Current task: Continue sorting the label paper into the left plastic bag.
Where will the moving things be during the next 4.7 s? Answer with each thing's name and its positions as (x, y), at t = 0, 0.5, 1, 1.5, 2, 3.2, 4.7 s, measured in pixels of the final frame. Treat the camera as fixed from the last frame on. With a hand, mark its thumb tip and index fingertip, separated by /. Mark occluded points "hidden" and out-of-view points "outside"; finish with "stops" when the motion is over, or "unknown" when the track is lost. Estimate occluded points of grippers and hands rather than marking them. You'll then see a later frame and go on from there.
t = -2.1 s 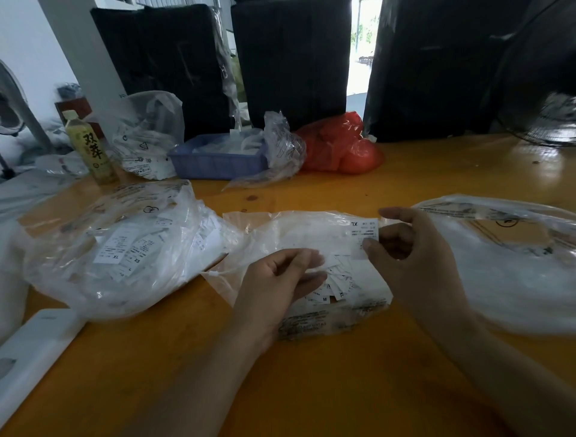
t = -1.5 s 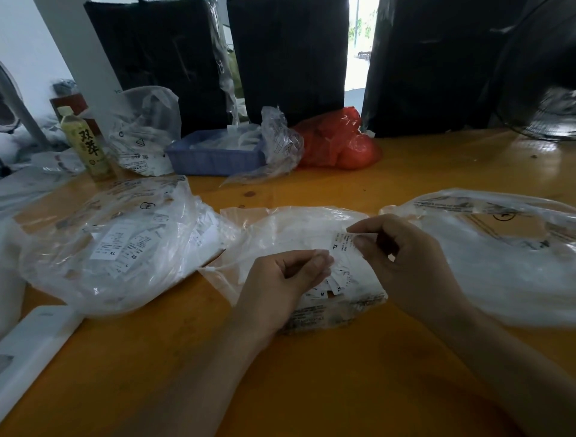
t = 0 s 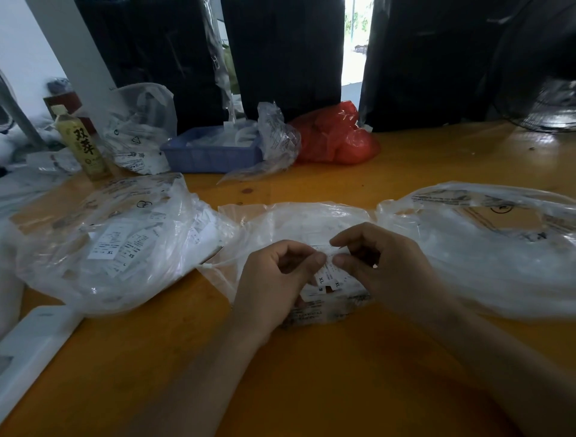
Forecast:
white XL size label: (326, 259) (312, 269) (269, 216) (182, 231) (100, 245) stops
left hand: (320, 253)/(317, 255) (313, 247)/(310, 249) (258, 221)/(259, 200) (127, 239)/(133, 233) (299, 217)/(291, 205) (279, 228)/(280, 231) (322, 246)/(328, 243)
right hand: (334, 258)/(332, 241) (324, 259)/(326, 255) (380, 213)/(382, 209) (469, 228)/(466, 245) (366, 222)/(377, 222) (320, 278)/(313, 249) (350, 233)/(356, 228)

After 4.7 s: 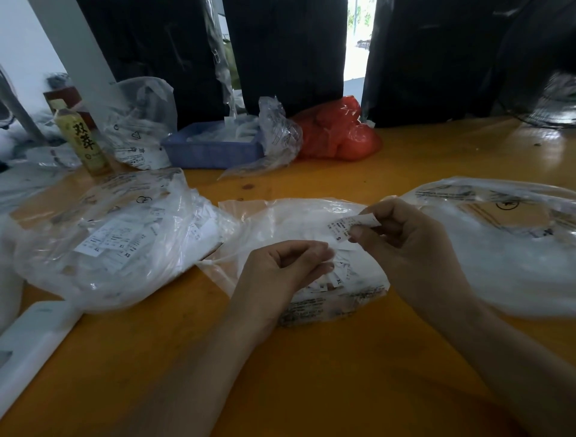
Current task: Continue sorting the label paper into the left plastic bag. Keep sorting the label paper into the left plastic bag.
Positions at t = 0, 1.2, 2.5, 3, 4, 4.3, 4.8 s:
white printed paper label: (353, 226) (318, 273) (133, 244) stops
left hand: (323, 242)/(330, 240) (320, 251)/(315, 237) (308, 227)/(314, 217) (304, 235)/(312, 237) (302, 242)/(310, 245) (316, 248)/(313, 236) (331, 256)/(329, 245)
right hand: (352, 230)/(358, 224) (331, 254)/(327, 246) (401, 190)/(398, 197) (336, 245)/(330, 242) (359, 230)/(356, 225) (358, 230)/(361, 225) (351, 233)/(354, 232)

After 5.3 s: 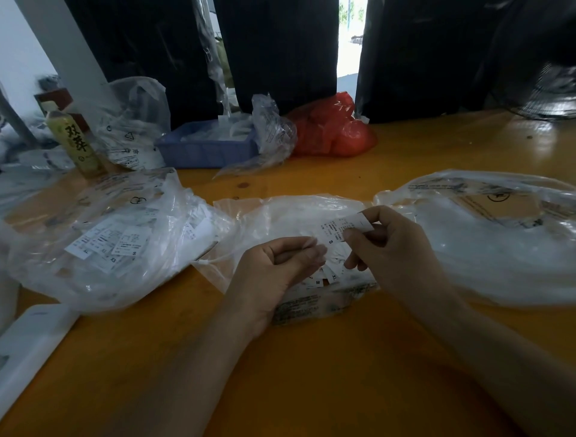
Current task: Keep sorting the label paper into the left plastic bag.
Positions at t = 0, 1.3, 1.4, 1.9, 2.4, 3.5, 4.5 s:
white printed paper label: (346, 229) (324, 254) (331, 250) (311, 266) (152, 197) (123, 243) (123, 243)
left hand: (323, 251)/(320, 240) (311, 238)/(320, 241) (312, 236)/(318, 238) (309, 236)/(318, 240) (129, 196)/(137, 180) (302, 218)/(316, 220) (322, 247)/(323, 236)
right hand: (346, 229)/(349, 228) (334, 237)/(335, 251) (340, 232)/(338, 226) (326, 248)/(326, 242) (436, 206)/(436, 220) (342, 236)/(346, 229) (325, 241)/(328, 241)

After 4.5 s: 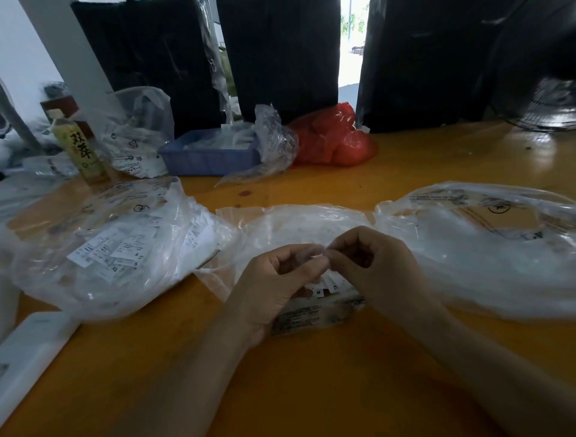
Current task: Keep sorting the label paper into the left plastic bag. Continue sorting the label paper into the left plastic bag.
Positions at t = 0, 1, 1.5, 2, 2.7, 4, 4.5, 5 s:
white printed paper label: hidden hidden (352, 235) (355, 227) (337, 246) hidden hidden (115, 258)
left hand: (325, 258)/(325, 247) (309, 257)/(305, 249) (306, 255)/(309, 244) (310, 247)/(318, 246) (310, 249)/(320, 249) (124, 228)/(137, 211) (130, 247)/(134, 229) (335, 251)/(326, 225)
right hand: (327, 252)/(330, 252) (343, 256)/(340, 259) (356, 234)/(357, 234) (358, 227)/(365, 230) (343, 240)/(348, 245) (453, 237)/(450, 243) (458, 211)/(453, 221) (364, 215)/(363, 240)

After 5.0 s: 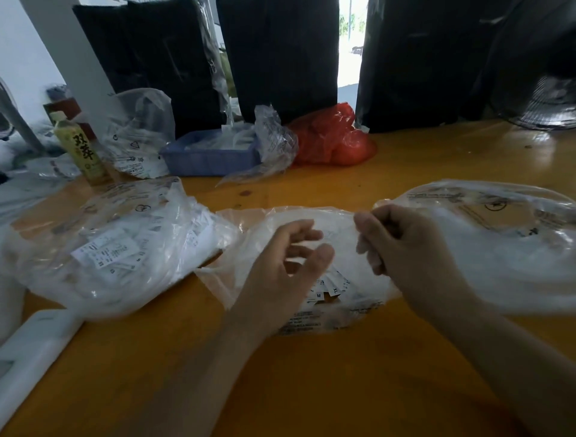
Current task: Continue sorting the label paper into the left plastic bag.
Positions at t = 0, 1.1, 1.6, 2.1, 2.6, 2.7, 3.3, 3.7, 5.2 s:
white S size label: hidden hidden hidden (341, 246) (344, 237) (347, 231) (341, 249) (338, 254) (316, 253)
left hand: (331, 247)/(324, 223) (320, 254)/(315, 244) (302, 256)/(300, 246) (296, 246)/(302, 241) (300, 244)/(305, 242) (302, 246)/(307, 241) (323, 255)/(321, 245) (318, 258)/(319, 249) (306, 254)/(305, 229)
right hand: (360, 213)/(360, 237) (335, 244)/(335, 247) (336, 262)/(337, 240) (351, 237)/(350, 244) (351, 227)/(349, 233) (355, 222)/(352, 227) (340, 247)/(333, 240) (340, 251)/(332, 243) (337, 243)/(340, 233)

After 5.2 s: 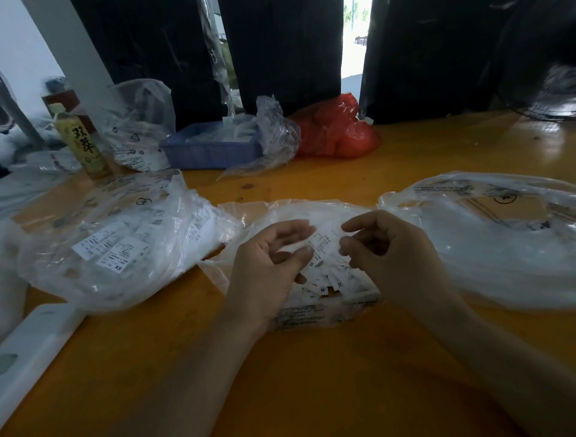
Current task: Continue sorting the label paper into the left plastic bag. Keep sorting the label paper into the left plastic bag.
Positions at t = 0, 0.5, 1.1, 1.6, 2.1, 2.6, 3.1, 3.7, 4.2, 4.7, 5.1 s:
white S size label: (321, 247) (235, 255) (114, 266) stops
white S size label: hidden hidden hidden hidden hidden hidden hidden (358, 227) (361, 210) (351, 215) (356, 214)

